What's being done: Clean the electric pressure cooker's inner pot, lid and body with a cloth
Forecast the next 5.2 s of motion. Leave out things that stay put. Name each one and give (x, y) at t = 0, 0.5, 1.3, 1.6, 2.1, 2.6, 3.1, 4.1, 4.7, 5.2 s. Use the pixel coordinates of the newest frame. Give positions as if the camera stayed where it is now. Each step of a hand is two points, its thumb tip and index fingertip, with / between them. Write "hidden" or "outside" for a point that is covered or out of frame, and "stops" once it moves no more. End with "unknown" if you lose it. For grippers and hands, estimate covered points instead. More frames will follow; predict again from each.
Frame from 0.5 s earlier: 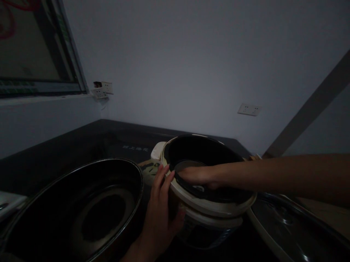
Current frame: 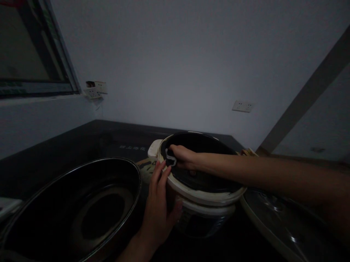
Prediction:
dark cleaning cloth with white edge: (170, 157) (169, 147) (167, 162) (185, 171) (228, 194) (228, 148) (186, 134) (195, 147) (175, 142) (191, 152)
left hand: (179, 195)/(171, 168) (179, 195)/(171, 168) (181, 196)/(159, 165) stops
right hand: (168, 150)/(164, 153) (162, 135)/(161, 138) (160, 154)/(161, 171) unknown

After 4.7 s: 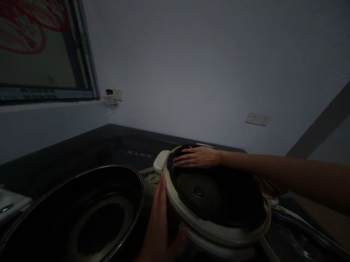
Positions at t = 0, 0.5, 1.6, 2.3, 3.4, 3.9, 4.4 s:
dark cleaning cloth with white edge: (183, 154) (199, 165) (214, 170) (179, 178) (232, 205) (203, 173) (188, 173)
right hand: (190, 165)/(176, 170) (207, 171)/(203, 172) (223, 181)/(220, 185) (174, 167)/(171, 176) (229, 218)/(241, 228) (203, 179)/(202, 177) (184, 195)/(182, 174)

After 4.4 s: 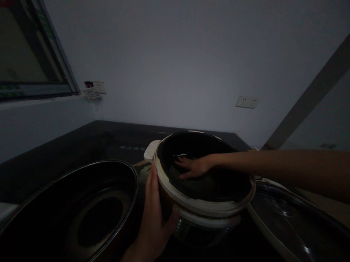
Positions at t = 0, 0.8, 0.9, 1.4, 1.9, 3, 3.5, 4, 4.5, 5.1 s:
dark cleaning cloth with white edge: (180, 160) (180, 169) (180, 167) (201, 169) hidden (181, 160) (187, 181) (204, 177) (202, 173) (195, 167)
right hand: (178, 181)/(175, 162) (193, 192)/(172, 181) (191, 192)/(171, 177) (204, 194)/(195, 165) unknown

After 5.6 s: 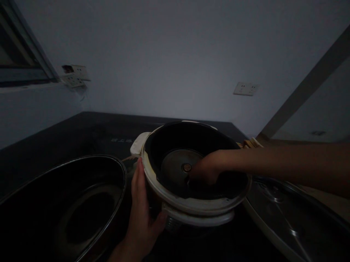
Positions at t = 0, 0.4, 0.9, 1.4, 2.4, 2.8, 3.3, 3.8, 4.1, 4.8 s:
dark cleaning cloth with white edge: (192, 181) (171, 170) (173, 162) (173, 164) (210, 125) (194, 119) (174, 119) (176, 119) (199, 120) (227, 135)
right hand: (202, 190)/(197, 192) (178, 183)/(176, 181) (179, 170)/(181, 166) (182, 178)/(183, 176) (209, 135)/(207, 121) (191, 126)/(193, 124) (170, 124)/(173, 122) (176, 122)/(174, 123) (199, 124)/(197, 125) (233, 142)/(227, 140)

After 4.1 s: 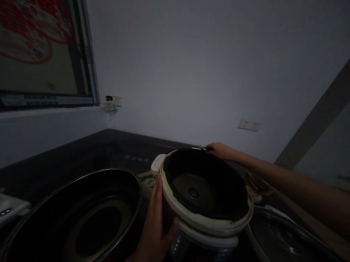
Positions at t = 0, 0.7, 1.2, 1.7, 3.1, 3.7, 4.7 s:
dark cleaning cloth with white edge: (206, 148) (231, 165) (238, 186) (230, 173) (158, 186) (179, 178) (177, 153)
right hand: (207, 152)/(204, 153) (237, 172)/(231, 170) (243, 197)/(231, 184) (233, 181)/(223, 172) (157, 203)/(155, 180) (219, 238)/(203, 217) (222, 236)/(208, 217)

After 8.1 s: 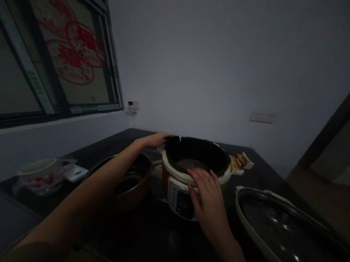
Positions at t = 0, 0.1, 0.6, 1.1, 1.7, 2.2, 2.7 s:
dark cleaning cloth with white edge: (172, 140) (171, 140) (166, 151) (184, 194) (214, 198) (222, 178) (210, 219)
left hand: (169, 142)/(174, 141) (167, 142)/(172, 141) (162, 156)/(166, 148) (175, 204)/(180, 183) (209, 209)/(222, 201) (228, 199)/(233, 191) (204, 228)/(216, 222)
right hand: (193, 186)/(187, 173) (192, 186)/(187, 173) (194, 187)/(187, 172) (229, 201)/(219, 187) (260, 243)/(251, 226) outside/(257, 246) outside/(245, 252)

